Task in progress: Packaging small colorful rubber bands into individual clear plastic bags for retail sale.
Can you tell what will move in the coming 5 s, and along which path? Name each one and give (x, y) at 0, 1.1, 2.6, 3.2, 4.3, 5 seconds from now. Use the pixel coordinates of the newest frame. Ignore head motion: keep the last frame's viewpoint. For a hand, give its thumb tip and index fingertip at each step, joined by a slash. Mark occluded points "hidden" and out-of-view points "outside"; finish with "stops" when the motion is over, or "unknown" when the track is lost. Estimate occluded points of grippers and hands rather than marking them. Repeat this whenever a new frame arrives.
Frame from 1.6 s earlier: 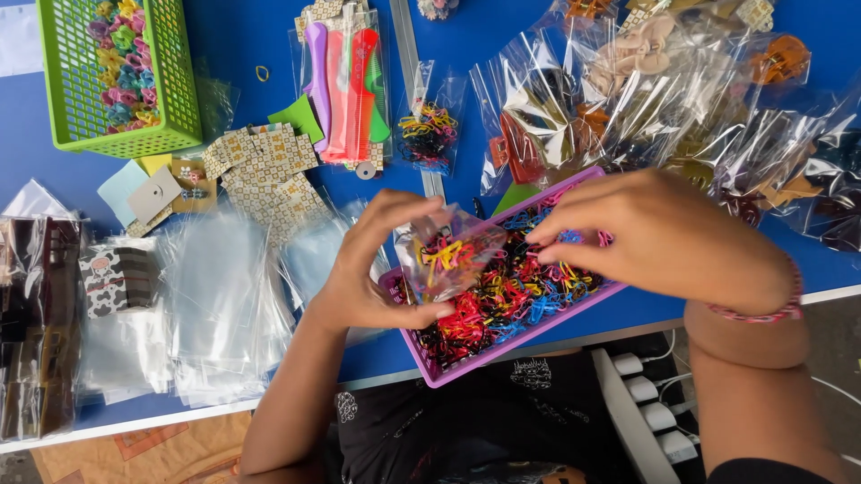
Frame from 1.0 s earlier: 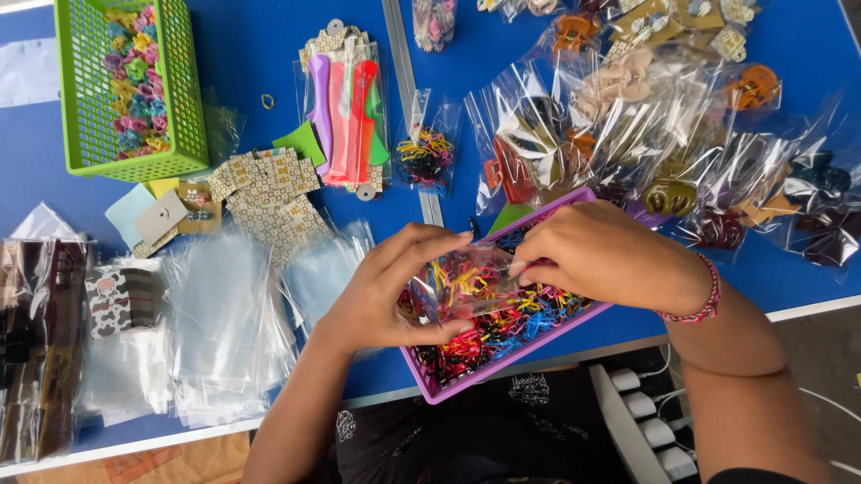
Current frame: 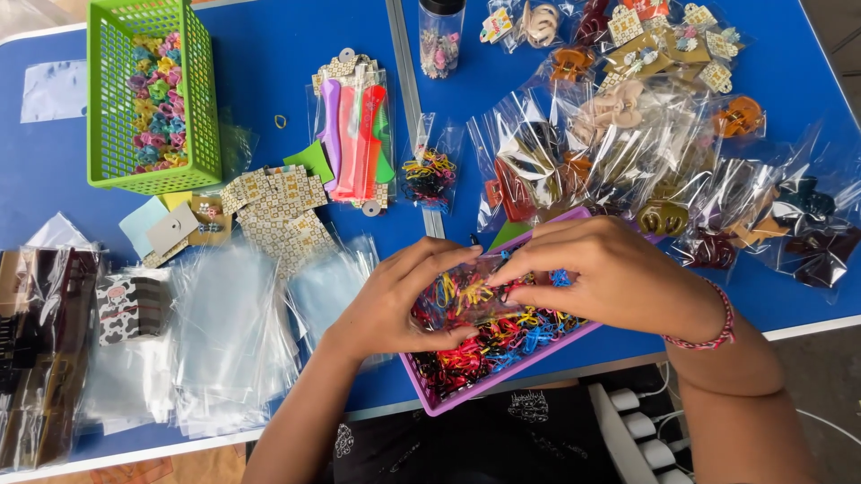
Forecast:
clear plastic bag for rubber bands: (461, 293) (467, 293) (467, 304) (468, 299) (478, 300) (481, 304)
left hand: (478, 333)/(477, 254) (475, 328)/(485, 254) (477, 334)/(490, 264) (481, 323)/(485, 254) (469, 345)/(467, 249) (466, 335)/(460, 301)
right hand: (514, 297)/(491, 280) (554, 289)/(539, 278) (500, 306)/(504, 305) (500, 295)/(486, 304) (525, 315)/(527, 301) (527, 305)/(529, 282)

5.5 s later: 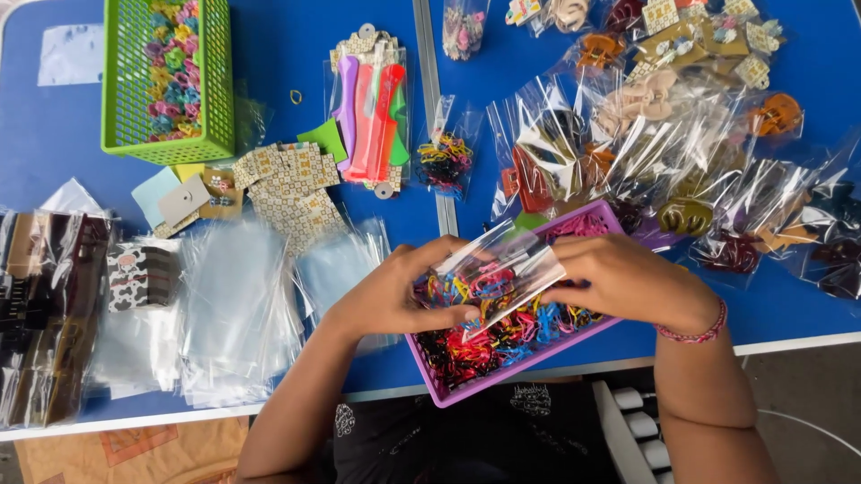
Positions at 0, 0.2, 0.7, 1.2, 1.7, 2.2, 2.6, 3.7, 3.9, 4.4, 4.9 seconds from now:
clear plastic bag for rubber bands: (487, 278) (489, 281) (491, 284) (487, 290) (501, 300) (499, 291) (495, 286) (443, 167) (458, 158) (459, 172) (459, 172)
left hand: (474, 314)/(491, 257) (476, 318)/(491, 260) (481, 327)/(494, 269) (485, 319)/(499, 272) (498, 320)/(506, 283) (513, 312)/(524, 282) (520, 297)/(520, 273) (438, 146)/(433, 140) (457, 133)/(446, 128) (397, 125)/(387, 108) (347, 256)/(328, 216)
right hand: (545, 302)/(530, 285) (561, 282)/(549, 282) (547, 281)/(550, 262) (573, 300)/(561, 267) (516, 362)/(513, 300) (525, 326)/(529, 299) (525, 277)/(531, 264) (601, 207)/(615, 201) (599, 209)/(616, 203) (601, 209)/(616, 204) (594, 206)/(610, 204)

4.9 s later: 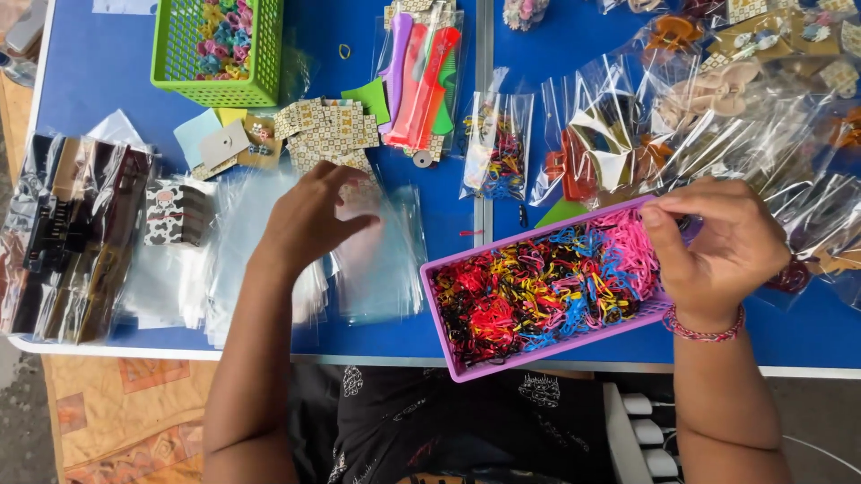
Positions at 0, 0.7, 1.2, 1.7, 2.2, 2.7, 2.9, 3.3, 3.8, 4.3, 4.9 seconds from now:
clear plastic bag for rubber bands: (370, 249) (359, 232) (366, 223) (376, 215) (470, 215) (510, 304) (489, 268) (489, 270) (487, 271) (503, 291) (504, 291)
purple basket of rubber bands: (552, 286) (553, 288) (523, 289) (518, 280) stops
left hand: (380, 223)/(366, 180) (353, 193)/(351, 175) (359, 175)/(365, 170) (354, 170)/(353, 162) (431, 192)/(426, 183) (510, 308)/(531, 266) (493, 274)/(505, 233) (492, 272)/(503, 231) (489, 268)/(505, 218) (499, 295)/(522, 243) (501, 292)/(521, 249)
right hand: (652, 201)/(670, 201) (613, 226)/(612, 186) (583, 217)/(589, 208) (585, 219)/(592, 200) (506, 294)/(477, 230) (516, 320)/(521, 294) (516, 289)/(525, 260) (524, 273)/(538, 256) (530, 283)/(532, 270) (559, 277)/(524, 299) (547, 286)/(519, 291)

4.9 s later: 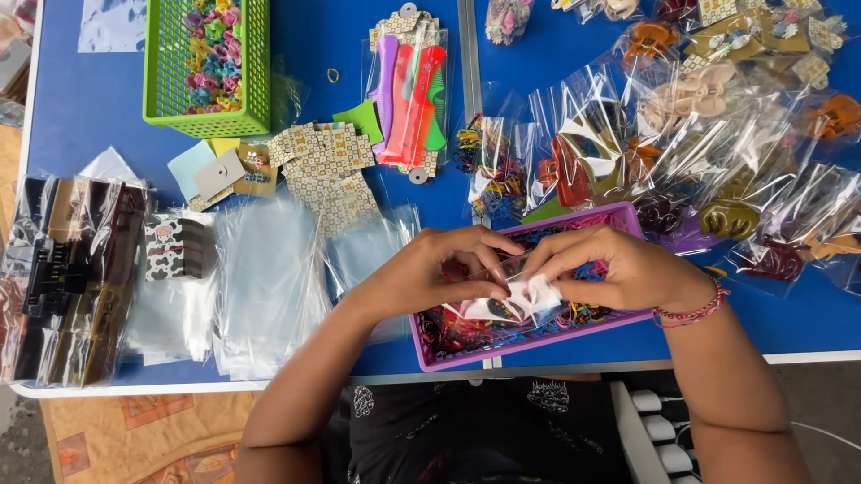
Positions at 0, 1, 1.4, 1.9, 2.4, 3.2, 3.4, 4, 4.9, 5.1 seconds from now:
clear plastic bag for rubber bands: (509, 296) (507, 282) (512, 271) (506, 259) (506, 266) (510, 261) (509, 261) (510, 259) (511, 265) (509, 268)
small bunch of colorful rubber bands: hidden hidden hidden hidden hidden (574, 276) (580, 272) (578, 278) (576, 270) (554, 265)
left hand: (506, 297)/(522, 254) (523, 292)/(519, 230) (521, 293)/(525, 229) (500, 273)/(505, 209) (503, 293)/(513, 226) (506, 290)/(514, 224) (505, 290)/(515, 222) (506, 291)/(516, 223) (507, 293)/(517, 226) (497, 293)/(523, 226)
right hand: (550, 287)/(523, 295) (530, 294)/(525, 274) (533, 291)/(523, 256) (555, 265)/(545, 247) (568, 292)/(546, 270) (590, 284)/(566, 265) (591, 286)/(581, 265) (589, 276)/(578, 273) (581, 265)/(575, 257) (555, 264)/(548, 261)

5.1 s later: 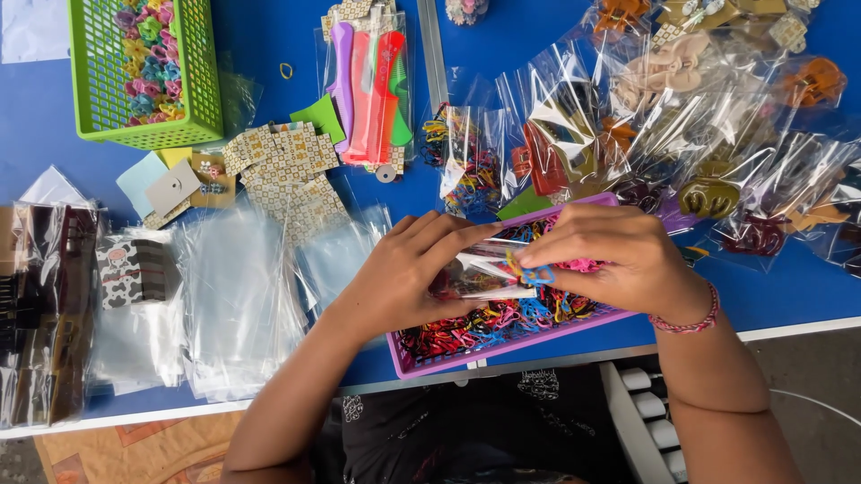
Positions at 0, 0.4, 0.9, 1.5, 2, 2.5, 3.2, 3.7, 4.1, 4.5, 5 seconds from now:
clear plastic bag for rubber bands: (486, 272) (460, 267) (480, 267) (482, 270) (478, 274) (472, 274) (481, 270) (479, 272) (476, 263) stops
small bunch of colorful rubber bands: (530, 270) (480, 263) hidden hidden hidden hidden hidden hidden hidden hidden hidden
left hand: (476, 297)/(497, 229) (471, 316)/(472, 222) (480, 301)/(485, 227) (482, 303)/(487, 231) (481, 306)/(488, 233) (481, 314)/(487, 231) (481, 304)/(486, 229) (483, 308)/(488, 235) (484, 295)/(484, 223) stops
right hand: (532, 268)/(524, 268) (556, 269)/(554, 248) (546, 291)/(531, 282) (580, 293)/(580, 281) (537, 294)/(539, 271) (547, 316)/(517, 266) (570, 289)/(569, 274) (551, 280)/(549, 266) (583, 268)/(565, 253) (569, 294)/(546, 275) (590, 265)/(577, 250)

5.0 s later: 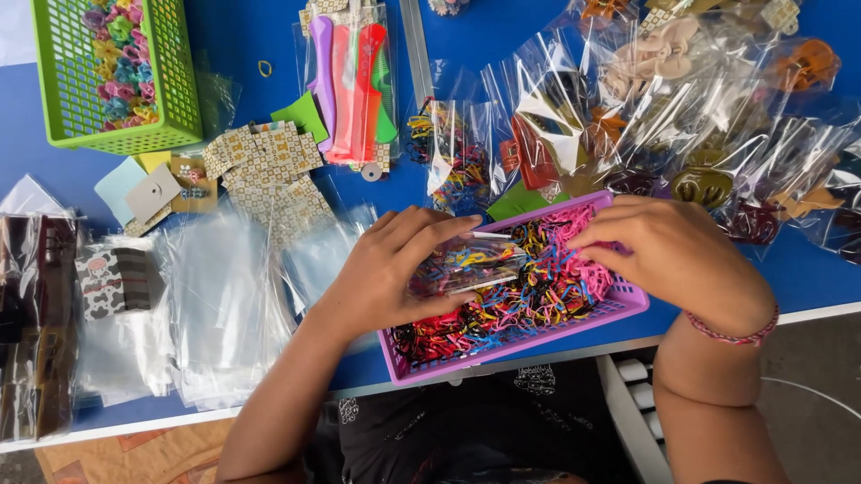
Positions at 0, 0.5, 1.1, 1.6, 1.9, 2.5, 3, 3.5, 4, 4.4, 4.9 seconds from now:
clear plastic bag for rubber bands: (468, 263) (469, 264) (470, 266) (466, 272) (467, 274) (472, 279) (476, 277) (464, 282) (472, 273) (475, 275) (473, 280)
left hand: (476, 295)/(473, 223) (478, 298)/(475, 225) (475, 300)/(474, 229) (474, 305)/(480, 230) (474, 313)/(477, 232) (476, 317)/(480, 235) (475, 318)/(481, 233) (468, 335)/(471, 236) (480, 316)/(481, 223) (476, 312)/(479, 230) (477, 322)/(481, 236)
right hand: (584, 259)/(571, 244) (553, 296)/(536, 240) (564, 273)/(551, 246) (519, 297)/(518, 259) (543, 276)/(541, 251) (539, 279)/(522, 267) (559, 282)/(556, 258) (556, 262)/(558, 247) (523, 285)/(538, 288) (573, 317)/(563, 306) (523, 290)/(523, 280)

